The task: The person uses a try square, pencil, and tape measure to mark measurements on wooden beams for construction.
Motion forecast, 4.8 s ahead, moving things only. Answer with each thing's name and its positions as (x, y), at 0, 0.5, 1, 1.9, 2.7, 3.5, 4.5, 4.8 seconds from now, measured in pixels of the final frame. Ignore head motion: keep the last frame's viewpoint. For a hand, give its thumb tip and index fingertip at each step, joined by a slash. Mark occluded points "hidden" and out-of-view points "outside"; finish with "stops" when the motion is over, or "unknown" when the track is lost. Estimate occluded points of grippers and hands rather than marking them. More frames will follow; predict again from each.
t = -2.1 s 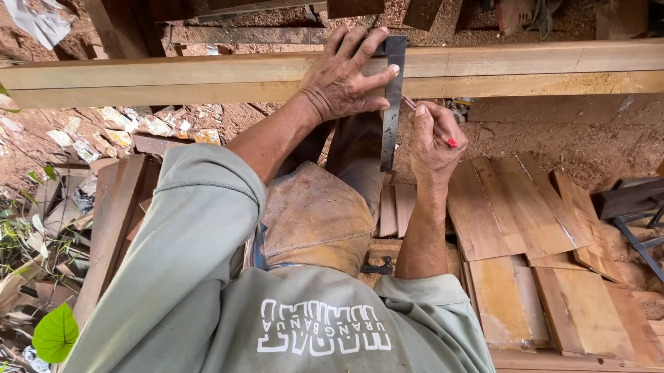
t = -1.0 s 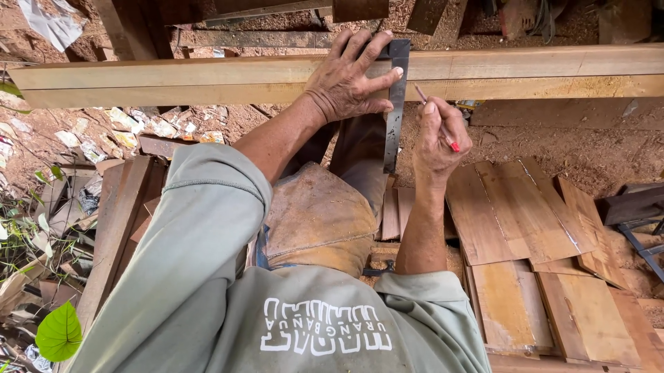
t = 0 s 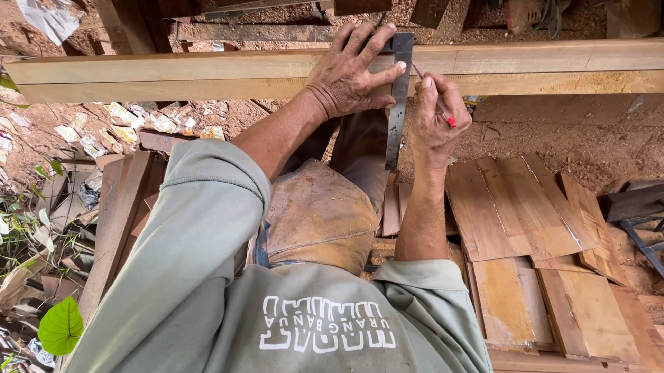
black metal try square: (399, 85) (400, 84) (400, 85) (401, 85) (399, 86) (398, 88) (427, 55) outside
red-capped pencil: (435, 96) (434, 108) (434, 112) (438, 125) (436, 99) (435, 121) (443, 133) outside
left hand: (392, 103)/(399, 69) (394, 102)/(399, 70) (396, 103)/(399, 69) (396, 104)/(400, 70) (391, 105)/(399, 71) (394, 105)/(398, 72) (385, 83)/(383, 26) (270, 24)/outside
right hand: (431, 81)/(424, 78) (431, 94)/(425, 90) (432, 100)/(426, 95) (437, 111)/(430, 108) (430, 84)/(425, 82) (428, 106)/(423, 103) (433, 113)/(422, 118) outside

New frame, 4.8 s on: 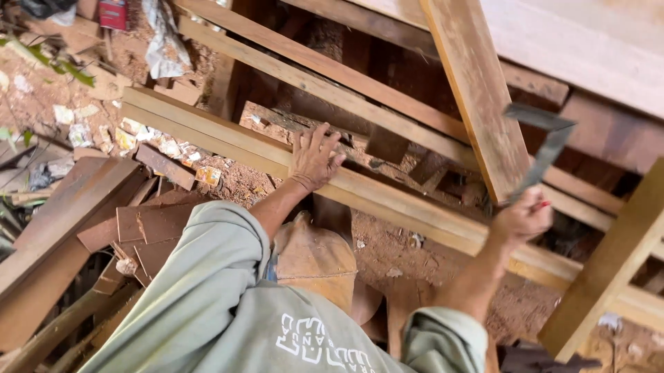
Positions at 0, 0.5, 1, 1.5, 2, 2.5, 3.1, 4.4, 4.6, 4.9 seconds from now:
black metal try square: (548, 148) (581, 20) (547, 19) hidden hidden hidden hidden hidden hidden hidden
red-capped pencil: (542, 205) (554, 77) (474, 82) (375, 148) (204, 149) (155, 142) (148, 145) (132, 138) (135, 139) (139, 141)
short wide wooden plank: (472, 78) (472, 78) (474, 48) (412, 105) (297, 114) (255, 97) (236, 108) (241, 106) stops
left hand: (341, 153)/(338, 135) (341, 153)/(332, 137) (345, 156)/(334, 144) (323, 154)/(323, 132) (193, 185)/(202, 170) (134, 151)/(141, 139) (102, 111)/(92, 92) (103, 99)/(108, 88) stops
right hand: (539, 191)/(522, 190) (568, 63)/(557, 65) (443, 98)/(493, 65) (348, 156)/(386, 140) (179, 153)/(218, 146) (140, 128)/(172, 124) (138, 130)/(160, 121) (123, 125)/(145, 112) (126, 126)/(149, 113) (131, 128)/(153, 115)

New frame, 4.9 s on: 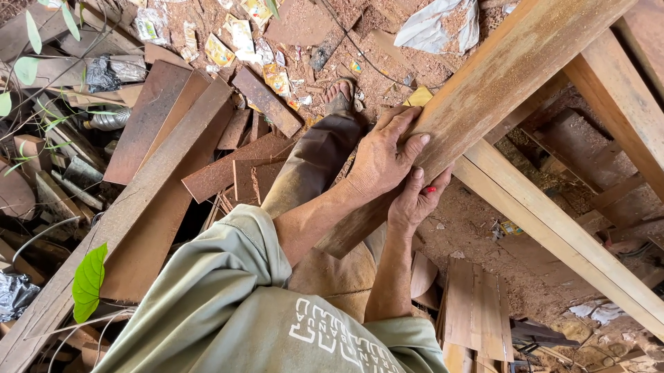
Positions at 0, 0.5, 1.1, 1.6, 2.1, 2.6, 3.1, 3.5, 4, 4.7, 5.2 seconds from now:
red-capped pencil: (430, 191) (429, 190) (438, 181) (438, 181) (446, 184) (440, 182) (440, 182) (446, 183) (500, 210) (483, 193) (486, 194)
short wide wooden plank: (467, 104) (467, 108) (467, 106) (462, 107) (463, 123) (465, 118) (470, 106) (465, 117) (452, 124) (458, 132) (463, 131)
left hand: (425, 136)/(419, 109) (426, 135)/(420, 107) (434, 132)/(424, 102) (433, 130)/(423, 101) (442, 134)/(433, 104) (442, 136)/(429, 112) (439, 134)/(428, 111) (439, 134)/(429, 111) (434, 130)/(427, 97) (445, 137)/(437, 106) (448, 135)/(437, 106)
right hand: (422, 168)/(455, 156) (422, 168)/(455, 155) (427, 159)/(464, 148) (429, 160)/(465, 149) (432, 163)/(469, 152) (429, 164)/(464, 153) (429, 162)/(464, 152) (432, 165)/(468, 154) (524, 214)/(496, 182) (487, 178)/(485, 170) (491, 176)/(486, 169)

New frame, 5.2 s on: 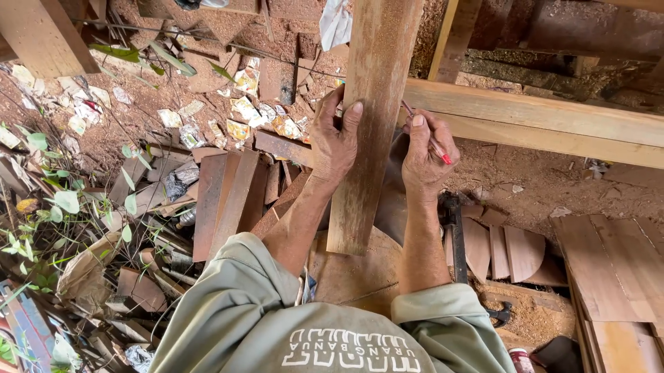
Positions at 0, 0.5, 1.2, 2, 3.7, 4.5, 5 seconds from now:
black metal try square: hidden hidden hidden hidden hidden (428, 108) (374, 110)
red-capped pencil: (428, 135) (427, 131) (390, 157) outside outside (430, 164) (390, 155)
short wide wooden plank: (373, 91) (373, 87) (371, 84) (382, 78) hidden hidden hidden
left hand: (357, 102)/(341, 83) (353, 104)/(340, 85) (354, 113)/(339, 97) (413, 148)/(353, 110) (445, 102)/(432, 27) (371, 121)/(368, 70) (359, 136)/(379, 71)
right hand: (419, 116)/(417, 112) (418, 111)/(417, 111) (355, 167)/(363, 151) outside outside (409, 152)/(405, 150) (368, 147)/(364, 148)

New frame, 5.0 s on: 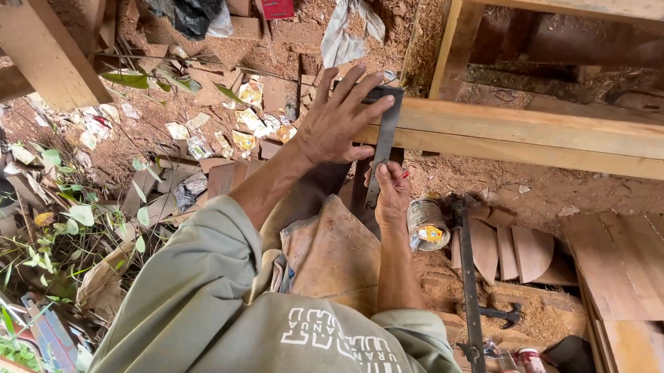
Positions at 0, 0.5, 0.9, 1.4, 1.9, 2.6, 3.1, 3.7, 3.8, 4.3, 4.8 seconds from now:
red-capped pencil: (403, 175) (412, 170) (411, 171) (414, 171) (413, 172) (413, 173) (421, 170) (425, 159) (423, 157) (429, 153) (430, 155)
left hand: (372, 157)/(391, 98) (375, 150)/(395, 109) (376, 150)/(395, 109) (377, 145)/(394, 112) (377, 148)/(395, 115) (379, 147)/(396, 115) (379, 141)/(391, 120) (382, 138)/(391, 119) stops
right hand: (380, 168)/(377, 169) (390, 156)/(392, 154) (389, 155)/(392, 152) (390, 155)/(393, 153) (390, 157)/(393, 155) (391, 157)/(394, 156) (414, 160)/(408, 164) (421, 147)/(421, 138) (420, 143)/(421, 133) (423, 137)/(421, 129) (425, 138)/(420, 131)

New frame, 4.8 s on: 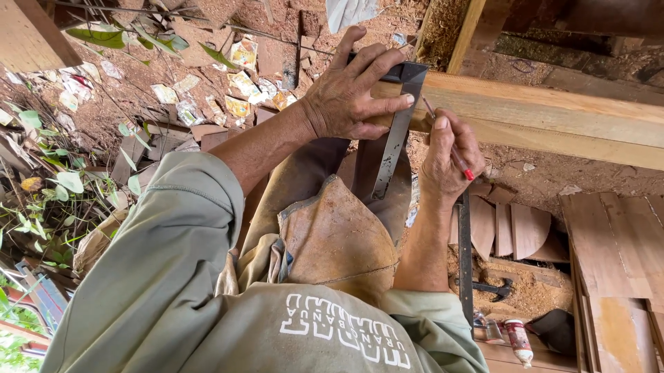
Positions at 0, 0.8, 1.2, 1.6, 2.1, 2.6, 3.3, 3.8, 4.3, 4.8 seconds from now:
black metal try square: (402, 115) (403, 113) (403, 112) (404, 112) (403, 112) (404, 110) (406, 108) (405, 110) (408, 111) (426, 115)
red-capped pencil: (449, 141) (438, 167) (434, 167) (432, 172) (444, 144) (437, 153) (432, 160) (429, 170) (448, 145) (445, 153)
left hand: (396, 116)/(409, 100) (394, 114)/(408, 102) (396, 113)/(409, 101) (395, 113)/(409, 101) (398, 115)/(410, 102) (395, 116)/(410, 101) (395, 111)/(410, 99) (394, 115)/(410, 99) (400, 115)/(414, 99) (419, 132)/(432, 102)
right hand: (445, 122)/(439, 112) (435, 148)/(427, 140) (429, 147)/(424, 142) (428, 151)/(422, 145) (443, 127)/(440, 118) (433, 133)/(431, 126) (429, 142)/(426, 133) (427, 151)/(423, 143) (448, 128)/(442, 120) (445, 118)/(448, 107)

